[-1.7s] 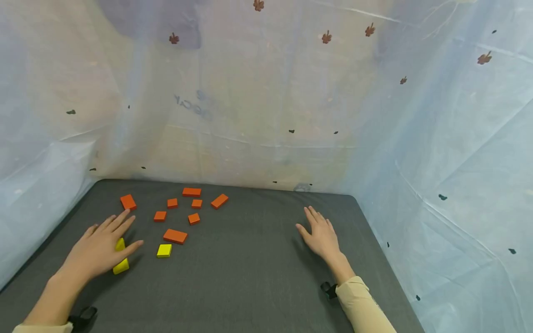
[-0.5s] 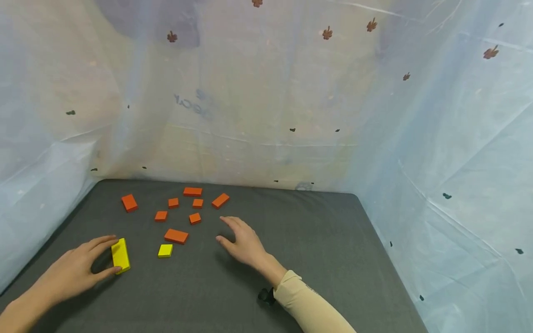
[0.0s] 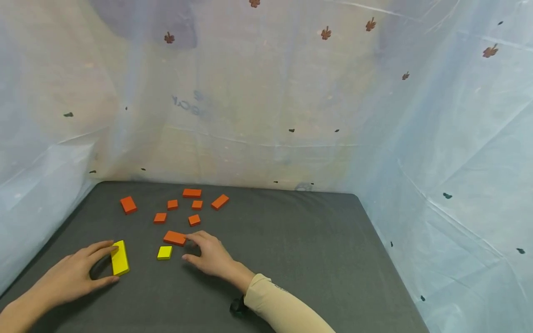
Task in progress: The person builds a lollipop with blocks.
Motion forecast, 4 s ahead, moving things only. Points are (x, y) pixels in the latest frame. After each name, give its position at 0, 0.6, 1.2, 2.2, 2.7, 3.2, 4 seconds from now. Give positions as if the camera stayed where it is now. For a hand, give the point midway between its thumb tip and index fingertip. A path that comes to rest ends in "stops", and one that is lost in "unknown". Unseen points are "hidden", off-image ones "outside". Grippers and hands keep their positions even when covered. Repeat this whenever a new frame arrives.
long yellow block: (120, 258) (120, 258) (119, 258) (151, 241) (199, 232) (236, 248) (240, 266)
small yellow square block: (164, 253) (164, 253) (164, 252) (189, 237) (236, 222) (261, 227) (249, 240)
left hand: (115, 266) (113, 267) (113, 265) (144, 249) (191, 238) (230, 253) (236, 273)
right hand: (178, 248) (158, 256) (159, 256) (186, 240) (233, 224) (259, 229) (246, 243)

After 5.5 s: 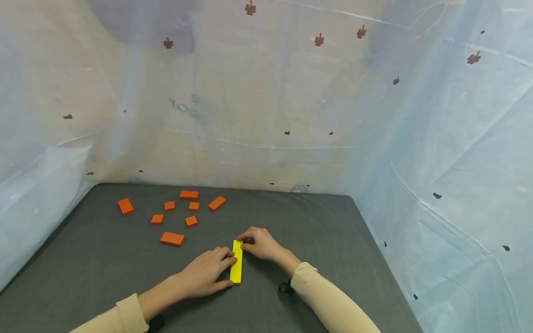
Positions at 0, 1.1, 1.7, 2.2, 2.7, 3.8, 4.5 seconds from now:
orange rectangular block: (172, 239) (172, 239) (172, 239) (172, 239) (173, 239) (201, 229) (228, 229)
left hand: (232, 274) (229, 267) (189, 234) (170, 240) (169, 242) (197, 233) (225, 233)
right hand: (235, 244) (237, 243) (234, 257) (231, 266) unknown

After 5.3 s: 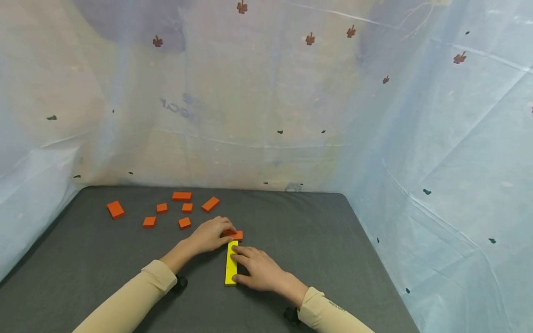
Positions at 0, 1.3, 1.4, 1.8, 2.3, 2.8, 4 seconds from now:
small orange square block: (185, 223) (185, 223) (185, 223) (185, 223) (185, 223) (185, 223) (200, 219)
left hand: (231, 239) (232, 238) (232, 238) (227, 231) (195, 219) (184, 225) (198, 223)

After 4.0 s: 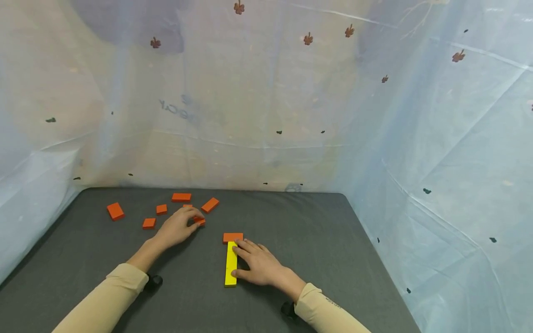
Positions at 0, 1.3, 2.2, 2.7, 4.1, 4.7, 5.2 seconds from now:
small orange square block: (199, 220) (229, 227) stops
left hand: (198, 224) (227, 231) (226, 229) (226, 229) (184, 209) stops

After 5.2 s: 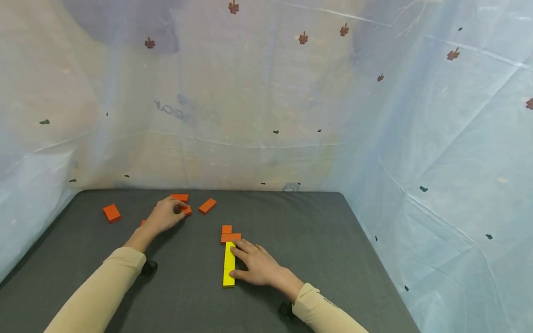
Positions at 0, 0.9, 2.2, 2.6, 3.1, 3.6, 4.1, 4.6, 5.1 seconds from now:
small orange square block: (187, 211) (224, 214) (237, 228) stops
left hand: (182, 212) (220, 216) (233, 231) (234, 227) (233, 229) (233, 229) (217, 212) (206, 205) (207, 209)

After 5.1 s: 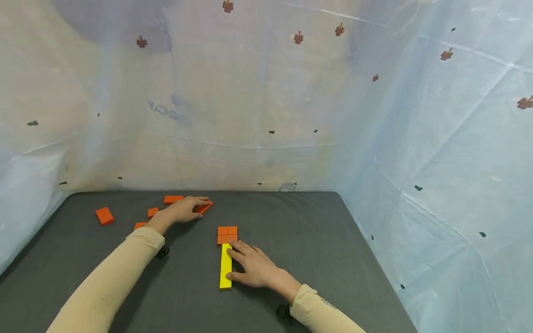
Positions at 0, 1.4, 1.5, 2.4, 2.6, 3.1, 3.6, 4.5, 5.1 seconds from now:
orange rectangular block: (204, 207) (210, 223) (211, 224) (213, 227) stops
left hand: (202, 210) (208, 225) (209, 226) (211, 231) (211, 231) (211, 231) (211, 232) (166, 211) (119, 210)

